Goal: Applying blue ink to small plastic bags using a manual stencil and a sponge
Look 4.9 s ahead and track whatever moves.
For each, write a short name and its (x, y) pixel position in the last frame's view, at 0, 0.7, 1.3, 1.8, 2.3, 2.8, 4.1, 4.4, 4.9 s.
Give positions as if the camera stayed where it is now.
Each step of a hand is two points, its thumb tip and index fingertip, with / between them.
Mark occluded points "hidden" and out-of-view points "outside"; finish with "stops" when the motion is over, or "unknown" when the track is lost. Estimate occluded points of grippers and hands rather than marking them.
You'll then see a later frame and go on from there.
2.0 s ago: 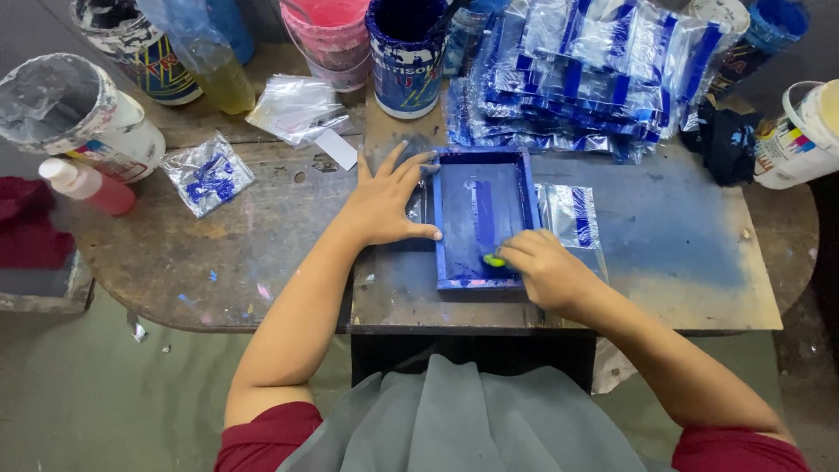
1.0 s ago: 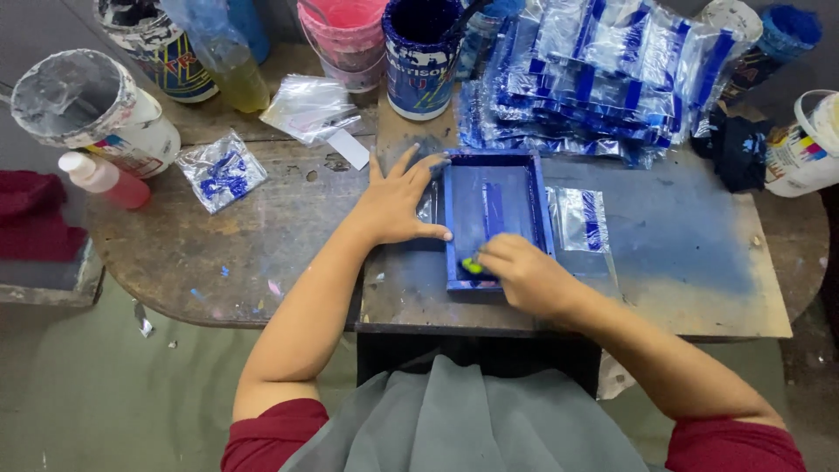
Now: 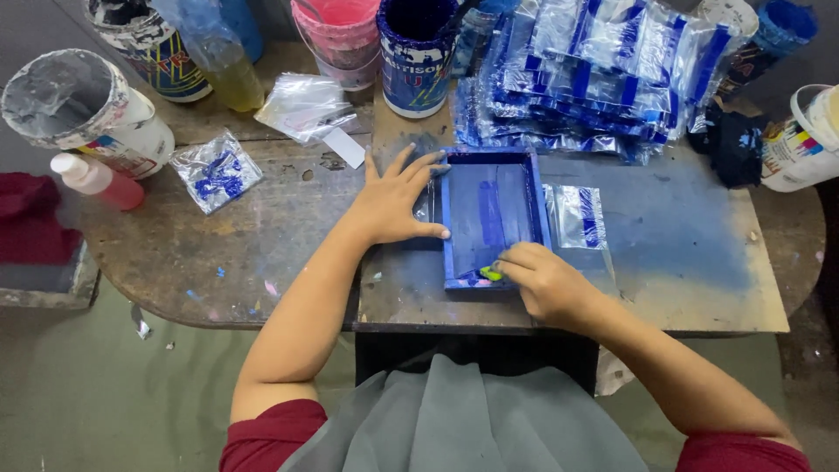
yellow sponge: (490, 273) (496, 224) (508, 156) (518, 259) (479, 262) (483, 187) (503, 241) (504, 231) (487, 208)
left hand: (454, 234)/(443, 171) (453, 234)/(441, 173) (453, 235)/(441, 173) (452, 233)/(440, 173) (453, 236)/(439, 173) (455, 235)/(439, 175) (459, 283)/(448, 192) (459, 286)/(446, 195) (458, 278)/(442, 198)
right hand: (515, 274)/(495, 268) (520, 223)/(502, 218) (526, 154)/(520, 157) (537, 262)/(526, 255) (489, 269)/(484, 258) (498, 192)/(493, 186) (524, 241)/(504, 238) (527, 230)/(509, 228) (504, 206)/(490, 209)

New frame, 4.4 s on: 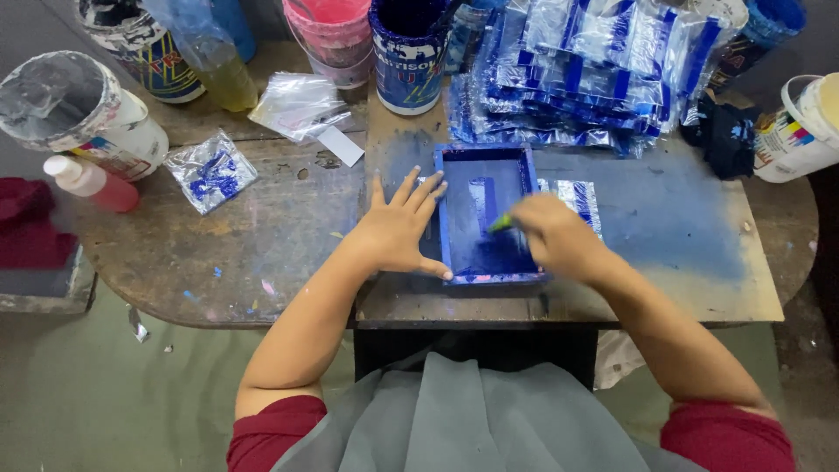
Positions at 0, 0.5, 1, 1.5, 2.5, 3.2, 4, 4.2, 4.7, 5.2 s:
yellow sponge: (499, 224) (483, 202) (477, 216) (461, 208) (482, 235) (493, 159) (506, 270) stops
left hand: (456, 280)/(442, 190) (455, 272)/(437, 192) (451, 264)/(433, 186) (449, 263)/(426, 195) (452, 259)/(425, 197) (452, 260)/(426, 198) (460, 238)/(425, 196) (447, 206)/(419, 193) (446, 199)/(427, 207) (448, 207)/(429, 211)
right hand: (523, 223)/(505, 222) (500, 200)/(486, 203) (498, 213)/(489, 216) (484, 207)/(467, 203) (501, 232)/(484, 236) (514, 158)/(501, 156) (543, 257)/(530, 237) (586, 172)/(583, 163) (554, 184)/(553, 169) (563, 181)/(551, 167)

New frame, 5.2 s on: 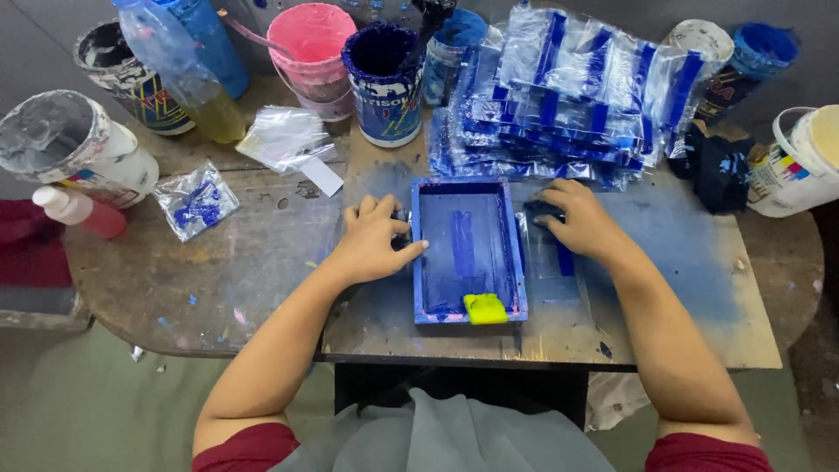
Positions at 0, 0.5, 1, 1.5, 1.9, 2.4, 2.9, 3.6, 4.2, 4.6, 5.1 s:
blue stencil frame: (468, 250) (469, 250) (463, 249) (459, 248) (458, 247) (457, 246) (430, 226) (399, 228) (400, 231) (431, 242) (454, 233)
left hand: (421, 244)/(405, 247) (423, 245)/(403, 252) (414, 243)/(397, 253) (412, 242)/(395, 252) (411, 243)/(393, 252) (409, 242)/(392, 252) (378, 226)/(366, 232) (352, 222)/(337, 231) (356, 225)/(334, 234) (389, 232)/(369, 244) (408, 230)/(386, 246)
right hand: (544, 217)/(532, 203) (542, 217)/(533, 203) (542, 217)/(533, 201) (546, 218)/(534, 201) (545, 218)/(534, 202) (543, 217)/(533, 201) (560, 216)/(542, 210) (552, 227)/(545, 210) (526, 221)/(521, 219) (517, 236)/(509, 233) (537, 216)/(526, 220)

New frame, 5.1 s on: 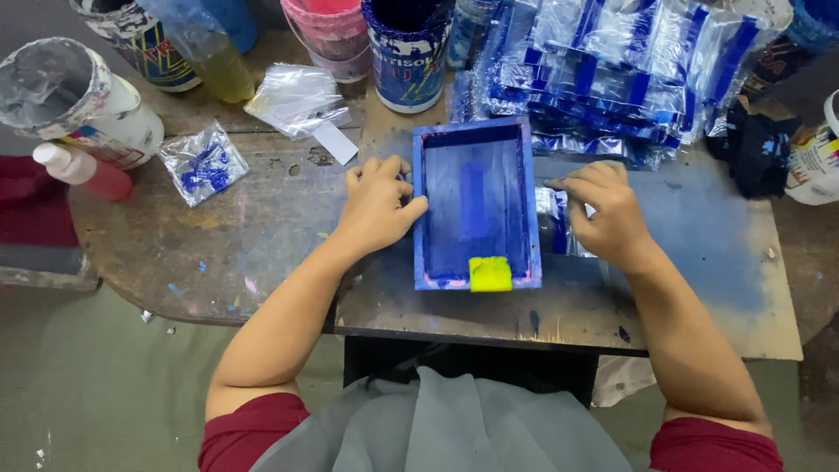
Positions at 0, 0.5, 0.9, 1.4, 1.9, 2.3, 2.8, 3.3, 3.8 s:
blue stencil frame: (476, 205) (411, 171) (398, 169) (398, 170) (397, 171) (419, 184) (455, 216) stops
left hand: (428, 200)/(404, 216) (353, 170)/(340, 184) (338, 167)/(328, 182) (345, 168)/(330, 185) (342, 168)/(331, 186) (369, 178)/(349, 191) (413, 203)/(389, 217) (415, 210)/(390, 223) (411, 210)/(387, 221)
right hand: (566, 191)/(553, 194) (540, 214)/(534, 197) (487, 266)/(482, 237) (450, 294)/(441, 255) (452, 289)/(446, 251) (527, 197)/(525, 194) (535, 197)/(527, 191) (529, 204)/(522, 200) (525, 208)/(518, 202)

